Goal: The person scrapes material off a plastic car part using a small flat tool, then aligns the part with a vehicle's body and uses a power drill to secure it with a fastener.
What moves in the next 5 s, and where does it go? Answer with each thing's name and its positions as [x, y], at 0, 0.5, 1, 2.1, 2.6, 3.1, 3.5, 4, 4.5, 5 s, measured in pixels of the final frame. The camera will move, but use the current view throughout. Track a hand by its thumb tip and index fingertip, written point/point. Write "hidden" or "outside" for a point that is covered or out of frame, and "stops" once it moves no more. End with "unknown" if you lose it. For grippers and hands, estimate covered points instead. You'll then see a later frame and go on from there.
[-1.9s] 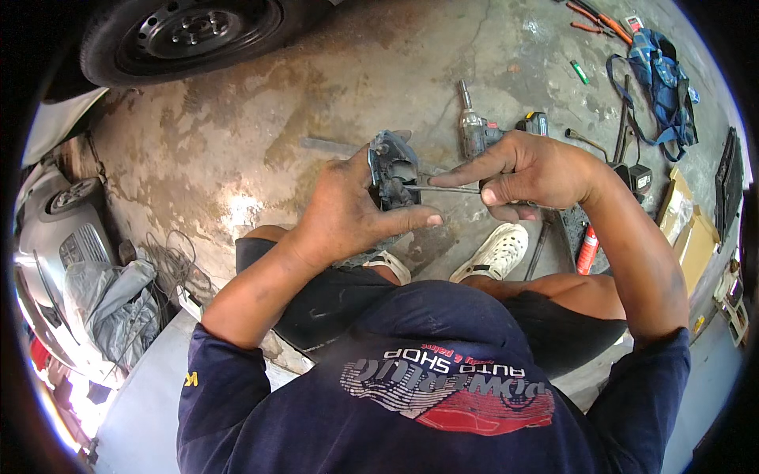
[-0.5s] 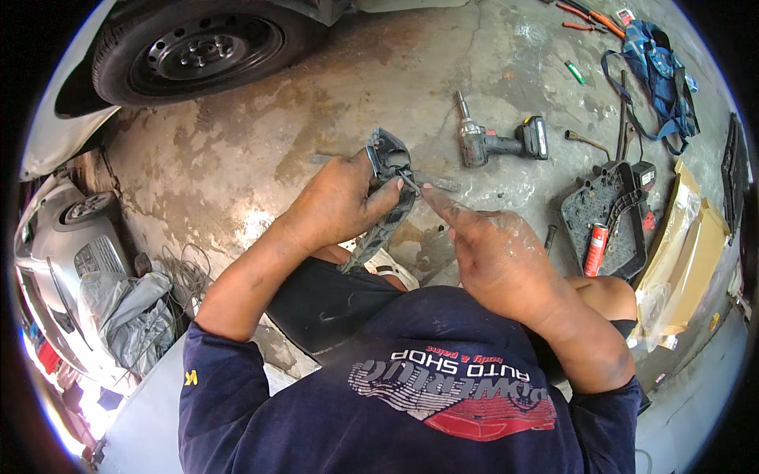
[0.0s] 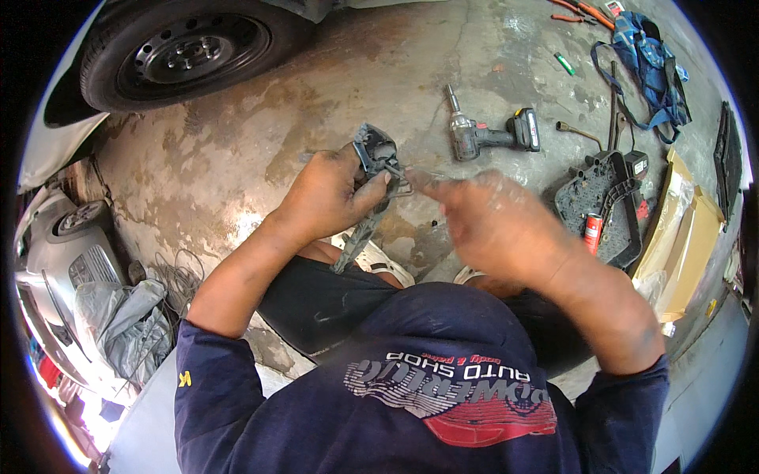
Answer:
dark gray plastic bumper bracket: [384, 178] [378, 194] [385, 202] [438, 133] [453, 171] [457, 182] [466, 196] [454, 191] [451, 187] [441, 170]
flat screwdriver: [409, 184] [442, 180] [440, 193] [488, 159] [495, 182] [502, 192] [499, 208] [501, 211] [497, 213] [491, 194]
left hand: [384, 182]/[371, 171] [409, 213]/[386, 186] [388, 186]/[386, 182] [451, 164]/[431, 128] [461, 199]/[432, 168] [465, 216]/[440, 182] [469, 226]/[446, 193] [465, 219]/[445, 183] [465, 216]/[442, 178] [458, 185]/[444, 170]
right hand: [454, 210]/[418, 180] [455, 187]/[416, 179] [454, 193]/[431, 183] [509, 178]/[498, 158] [538, 191]/[512, 179] [527, 195]/[510, 188] [530, 212]/[509, 205] [515, 215]/[496, 208] [505, 220]/[490, 211] [506, 205]/[489, 189]

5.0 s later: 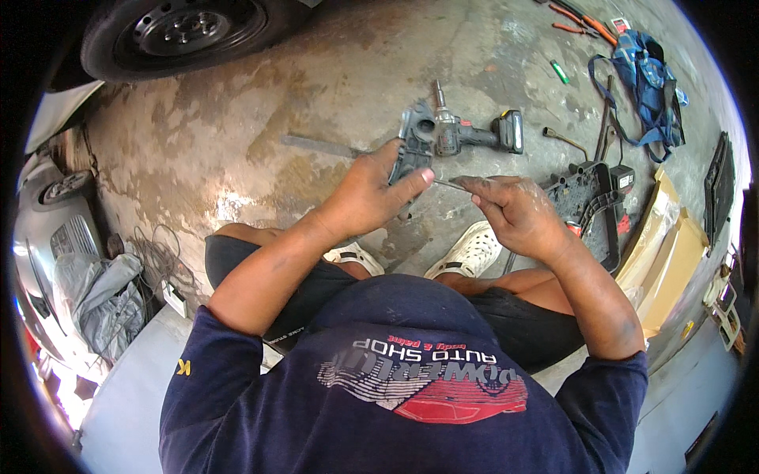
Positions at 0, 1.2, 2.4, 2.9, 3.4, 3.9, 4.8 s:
dark gray plastic bumper bracket: [413, 160] [387, 155] [391, 136] stops
flat screwdriver: [463, 188] [429, 175] [421, 206] [424, 204] [425, 178] [425, 186] [414, 167]
left hand: [428, 176]/[416, 161] [381, 129]/[391, 131] [410, 133]/[386, 101] [415, 129]/[408, 129] [422, 117]/[415, 135] [386, 104]/[389, 100] [380, 90]/[396, 138]
right hand: [477, 201]/[461, 184] [441, 195]/[430, 176] [408, 185]/[409, 174] [413, 178]/[419, 179] [415, 165]/[423, 168] [417, 157]/[419, 166] [411, 167]/[411, 169]

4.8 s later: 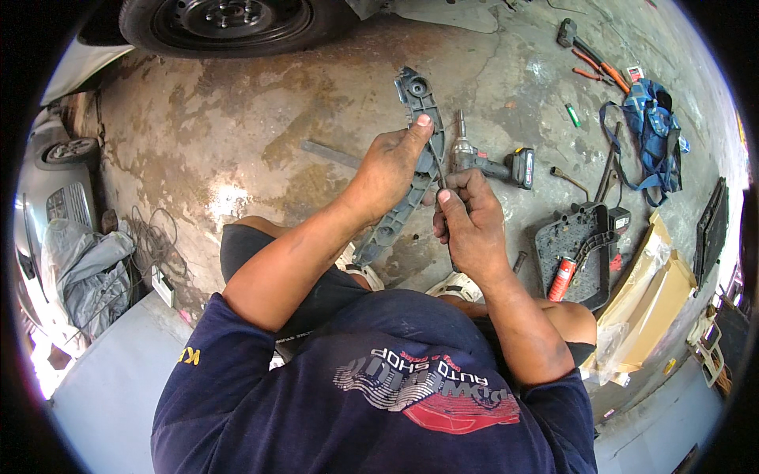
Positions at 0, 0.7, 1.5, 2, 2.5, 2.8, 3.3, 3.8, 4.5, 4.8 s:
dark gray plastic bumper bracket: [428, 158] [462, 184] [415, 294] [414, 308] [417, 313] [414, 310] [416, 300] [411, 305] [414, 292] [411, 298]
flat screwdriver: [445, 192] [498, 184] [445, 285] [462, 285] [451, 292] [461, 288] [462, 283] [464, 291] [448, 290] [459, 290]
left hand: [430, 117]/[433, 163] [462, 220]/[436, 197] [407, 317]/[392, 298] [405, 329]/[391, 314] [408, 332]/[398, 317] [406, 332]/[393, 319] [412, 323]/[393, 312] [409, 328]/[392, 314] [417, 314]/[393, 304] [411, 323]/[391, 312]
right hand: [442, 192]/[442, 193] [532, 202]/[527, 190] [472, 295]/[467, 280] [473, 295]/[464, 278] [486, 309]/[466, 293] [474, 291]/[464, 285] [479, 285]/[469, 274] [468, 299]/[463, 292] [480, 301]/[462, 287] [468, 295]/[465, 286]

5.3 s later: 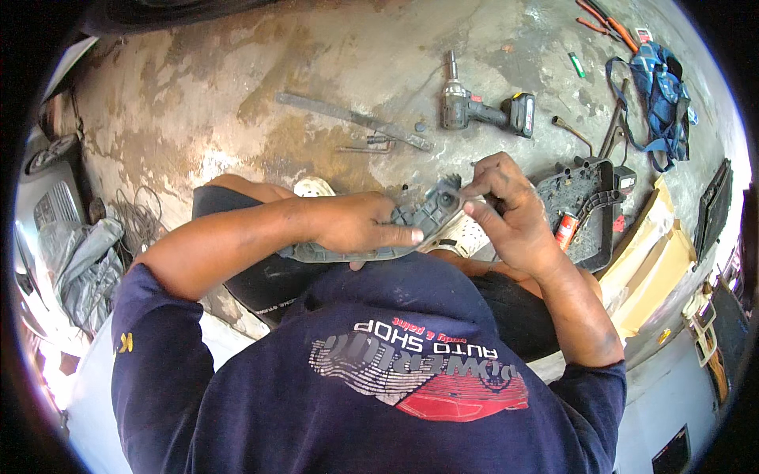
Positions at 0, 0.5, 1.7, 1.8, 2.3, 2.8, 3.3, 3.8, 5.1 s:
dark gray plastic bumper bracket: [401, 228] [425, 200] [464, 125] [459, 111] [440, 86] [432, 89] [429, 86] [427, 85] [475, 130]
flat screwdriver: [489, 201] [483, 201] [524, 150] [525, 150] [491, 149] [484, 160] [474, 170] [471, 163] [526, 167]
left hand: [423, 234]/[383, 252] [437, 165]/[433, 193] [465, 143]/[474, 122] [455, 126]/[464, 109] [454, 111]/[446, 72] [466, 113]/[445, 84] [470, 121]/[438, 58] [469, 89]/[458, 96] [479, 188]/[436, 149]
right hand: [470, 206]/[469, 193] [458, 158]/[460, 145] [516, 139]/[505, 120] [513, 143]/[498, 119] [494, 191]/[489, 132] [481, 192]/[480, 137] [474, 205]/[465, 158] [467, 185]/[464, 137] [581, 209]/[537, 163]

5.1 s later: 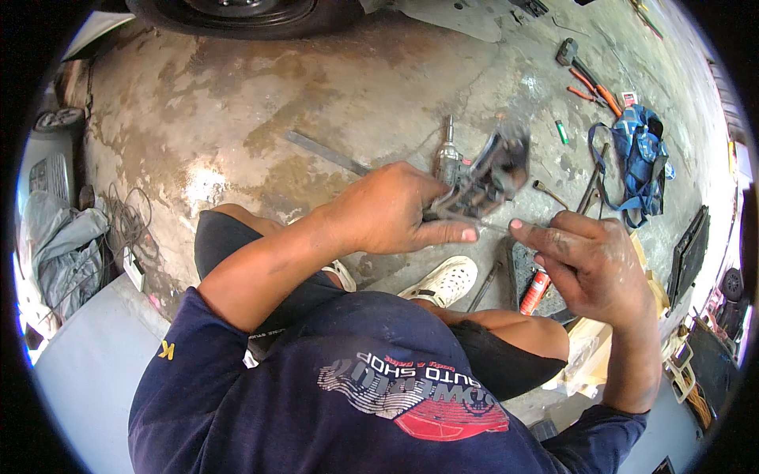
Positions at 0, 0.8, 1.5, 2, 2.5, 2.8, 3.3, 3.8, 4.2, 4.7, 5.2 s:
dark gray plastic bumper bracket: [468, 197] [448, 164] [447, 149] [452, 170] [475, 179] [470, 162] [464, 191] [467, 192] [460, 199] [457, 196] [446, 175]
flat screwdriver: [508, 230] [515, 225] [515, 238] [514, 248] [523, 249] [508, 239] [518, 251] stops
left hand: [468, 245]/[433, 209] [449, 194]/[451, 181] [462, 170]/[455, 183] [461, 216]/[466, 196] [470, 221]/[477, 193] [475, 208]/[467, 172] [468, 243]/[455, 210] [475, 257]/[455, 224] [479, 256]/[455, 234] [462, 227]/[446, 241] [448, 215]/[451, 214]
right hand: [550, 264]/[516, 228] [537, 268]/[525, 224] [544, 280]/[530, 237] [529, 283]/[525, 238] [534, 312]/[536, 242] [522, 304]/[517, 241] [534, 281]/[510, 246] [523, 279]/[506, 244] [529, 278]/[508, 244] [547, 278]/[527, 241] [545, 297]/[535, 248]

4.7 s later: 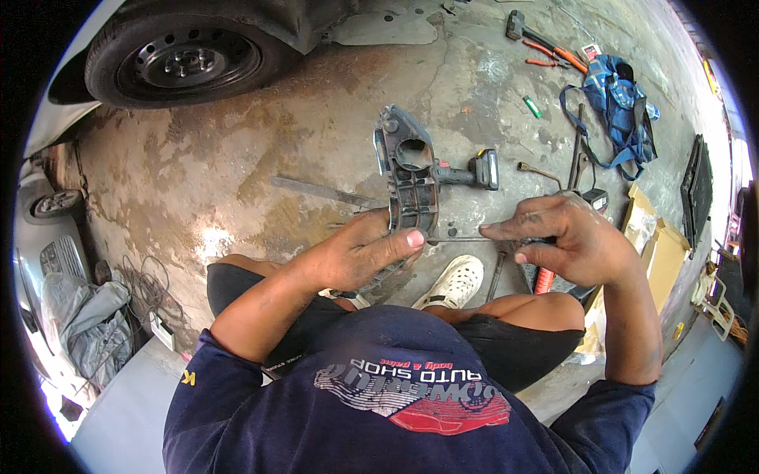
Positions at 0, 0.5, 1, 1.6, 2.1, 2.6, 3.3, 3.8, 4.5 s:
dark gray plastic bumper bracket: [413, 207] [402, 190] [405, 189] [417, 218] [423, 238] [422, 250] [422, 237] [397, 210] [398, 217]
flat screwdriver: [492, 239] [484, 243] [472, 251] [486, 256] [491, 255] [493, 261] [495, 267] [467, 276] [465, 257]
left hand: [421, 236]/[417, 251] [411, 226]/[419, 223] [411, 229]/[420, 209] [408, 262]/[424, 243] [431, 294]/[443, 259] [432, 290]/[431, 288] [429, 284]/[437, 270] [408, 251]/[418, 241] [414, 232]/[416, 241]
right hand: [525, 262]/[493, 231] [524, 283]/[497, 238] [502, 300]/[484, 247] [509, 275]/[481, 251] [513, 269]/[481, 250] [510, 275]/[478, 258] [518, 283]/[489, 262] [488, 312]/[479, 262] [502, 285]/[479, 261]

